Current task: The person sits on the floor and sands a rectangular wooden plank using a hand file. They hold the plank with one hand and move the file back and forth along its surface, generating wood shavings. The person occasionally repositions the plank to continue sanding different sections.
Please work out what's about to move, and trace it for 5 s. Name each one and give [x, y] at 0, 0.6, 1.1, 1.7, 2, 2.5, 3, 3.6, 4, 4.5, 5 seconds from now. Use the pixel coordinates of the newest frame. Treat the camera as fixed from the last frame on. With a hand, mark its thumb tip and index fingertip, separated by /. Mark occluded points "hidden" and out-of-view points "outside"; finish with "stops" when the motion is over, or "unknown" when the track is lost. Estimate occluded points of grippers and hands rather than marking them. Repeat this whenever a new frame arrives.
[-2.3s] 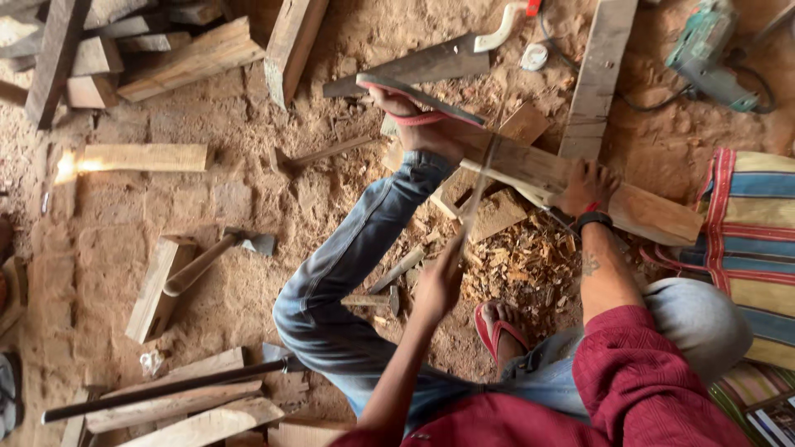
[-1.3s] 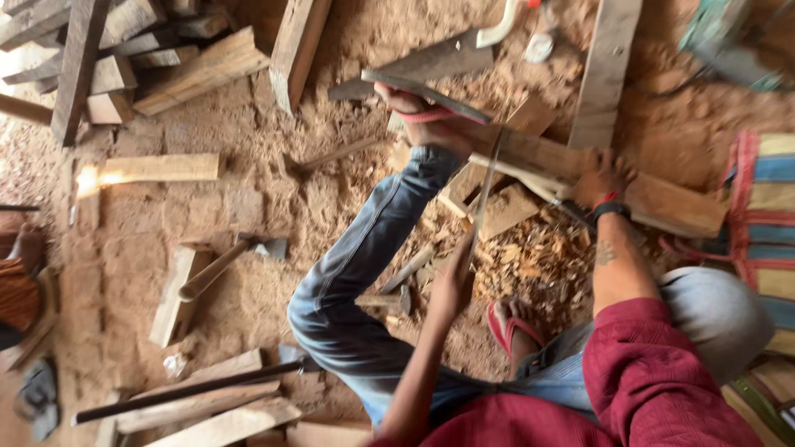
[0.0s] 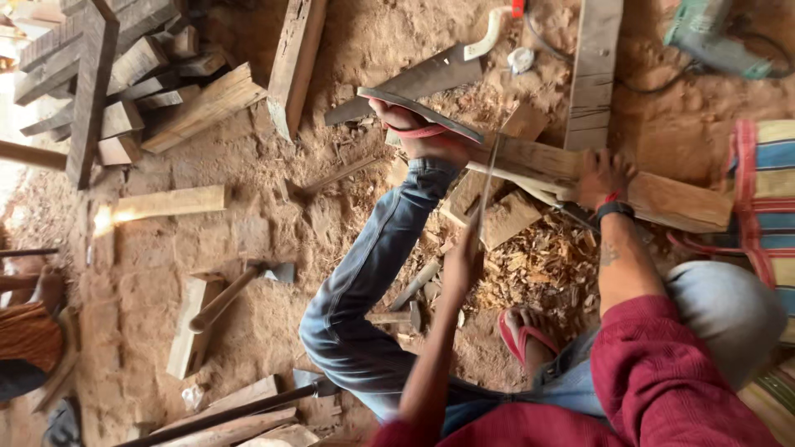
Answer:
hand saw with wooden handle: [487, 186] [498, 140] [492, 162] [470, 268] [466, 277] [450, 299] [441, 273] [457, 219] [462, 187] [443, 259] [452, 240]
rectangular wooden plank: [571, 174] [572, 177] [569, 174] [564, 170] [557, 172] [538, 169] [536, 167] [535, 172] [531, 168] stops
left hand: [480, 249]/[476, 214] [488, 216]/[481, 181] [473, 239]/[474, 207] [461, 363]/[449, 327] [457, 372]/[448, 339] [445, 383]/[432, 350] [425, 377]/[409, 347] [449, 287]/[439, 256] [455, 240]/[442, 213] [434, 351]/[421, 323] [441, 318]/[433, 290]
right hand: [560, 192]/[585, 145] [559, 196]/[586, 148] [554, 194]/[583, 142] [536, 182]/[554, 134] [529, 183]/[532, 131] [525, 197]/[531, 133] [530, 201]/[537, 141] [524, 207]/[532, 140] [522, 205]/[531, 139] [527, 199]/[529, 137] [521, 202]/[528, 142]

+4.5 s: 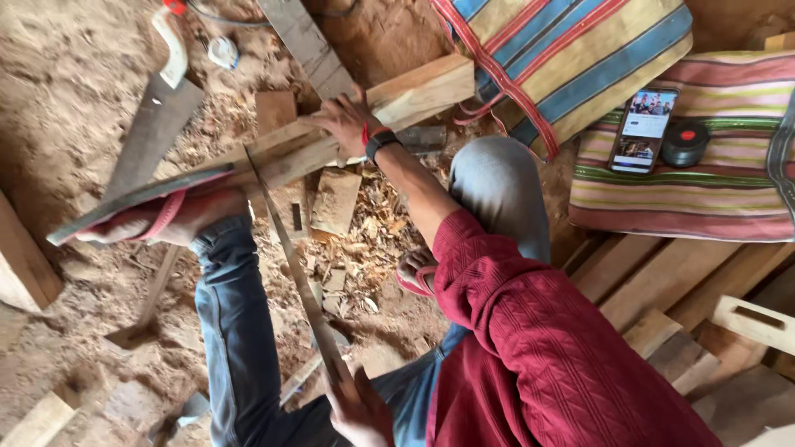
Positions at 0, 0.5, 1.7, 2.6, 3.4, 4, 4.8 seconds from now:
hand saw with wooden handle: [302, 279] [294, 258] [248, 171] [292, 267] [328, 277] [316, 262] [310, 242]
rectangular wooden plank: [314, 137] [314, 139] [309, 141] [314, 142] [347, 122] stops
left hand: [357, 357]/[326, 348] [341, 327]/[314, 313] [292, 233]/[260, 219] [341, 359]/[308, 344] [377, 354]/[352, 337] [366, 330]/[335, 312] [356, 317]/[331, 297]
right hand: [337, 164]/[289, 114] [335, 170]/[294, 117] [335, 173]/[289, 120] [337, 161]/[291, 118] [348, 154]/[315, 106] [348, 155]/[313, 106] [343, 153]/[306, 107]

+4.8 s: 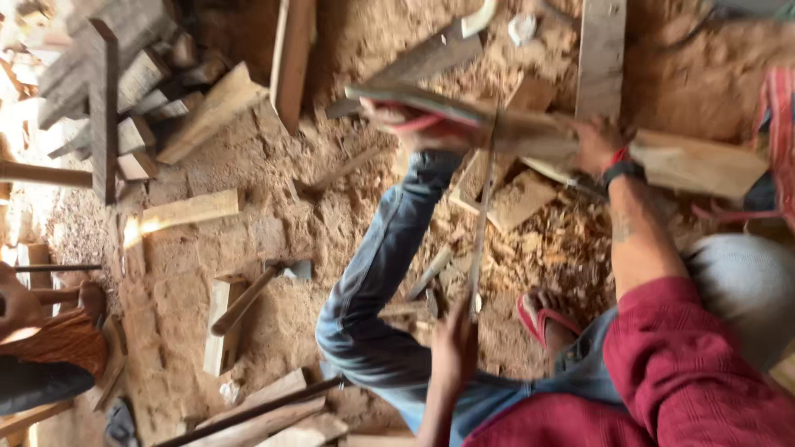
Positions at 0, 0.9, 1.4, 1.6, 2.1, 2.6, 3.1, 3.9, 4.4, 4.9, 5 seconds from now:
hand saw with wooden handle: [482, 223] [504, 93] [499, 115] [500, 123] [483, 218] [481, 221] [484, 237] [481, 237] [488, 204] [484, 217] [482, 226]
rectangular wooden plank: [584, 147] [582, 143] [582, 139] [584, 137] [582, 125] [572, 111] [571, 124] [572, 139] stops
left hand: [472, 311]/[466, 279] [491, 181]/[487, 149] [487, 209]/[483, 179] [488, 209]/[482, 174] [490, 311]/[474, 278] [503, 300]/[479, 265] [501, 322]/[483, 286] [496, 332]/[478, 297] [493, 258]/[482, 224] [495, 294]/[480, 256] [489, 317]/[473, 281]
right hand: [554, 172]/[553, 114] [559, 170]/[562, 111] [558, 170]/[559, 109] [558, 167]/[564, 111] [561, 148]/[580, 90] [558, 138]/[578, 66] [581, 144]/[569, 90] [547, 163]/[560, 104] [554, 158]/[564, 103] stops

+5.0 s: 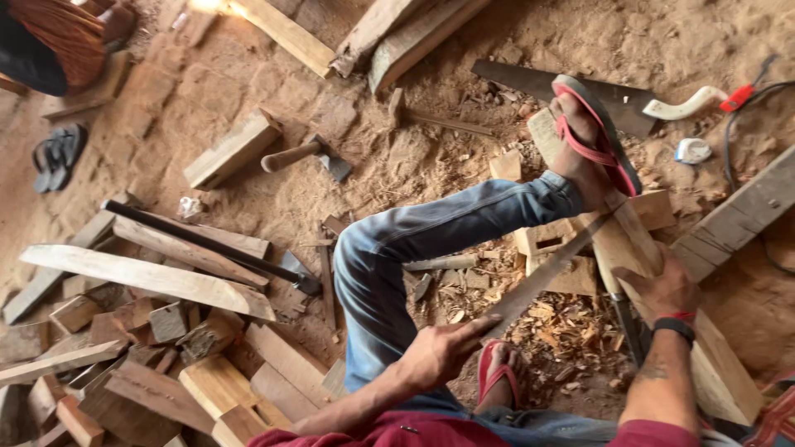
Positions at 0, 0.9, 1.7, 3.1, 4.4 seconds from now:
hand saw with wooden handle: [540, 278] [528, 292] [511, 300] [506, 310] [497, 294]
rectangular wooden plank: [643, 271] [641, 269] [642, 263] [623, 268] [630, 277]
left hand: [479, 346]/[495, 311] [483, 363]/[492, 326] [481, 358]/[491, 317] [444, 383]/[457, 346] [438, 343]/[456, 320]
right hand: [614, 270]/[656, 240] [612, 264]/[678, 225] [616, 267]/[671, 235] [586, 265]/[639, 240] [594, 271]/[647, 251]

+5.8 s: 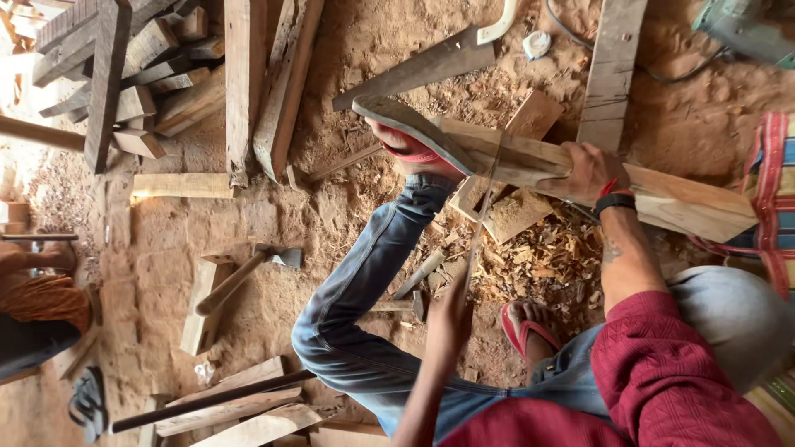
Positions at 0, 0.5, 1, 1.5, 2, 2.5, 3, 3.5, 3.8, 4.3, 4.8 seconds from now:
hand saw with wooden handle: [479, 223] [470, 277] [482, 215] [502, 152] [493, 173] [472, 251] [473, 260] [473, 254] [506, 143] [494, 182] [474, 268]
left hand: [469, 298]/[467, 262] [455, 372]/[451, 339] [471, 293]/[465, 257] [488, 206]/[486, 173] [484, 242]/[480, 208] [458, 338]/[451, 305] [462, 343]/[453, 314] [461, 350]/[455, 318] [498, 203]/[490, 174] [479, 262]/[480, 232] [460, 367]/[455, 338]
right hand: [540, 188]/[566, 145] [539, 188]/[565, 147] [536, 190]/[564, 155] [536, 190]/[569, 149] [536, 187]/[564, 150] [539, 181]/[570, 156] [551, 168]/[566, 148] [537, 184]/[571, 142] [540, 178]/[574, 135] stops

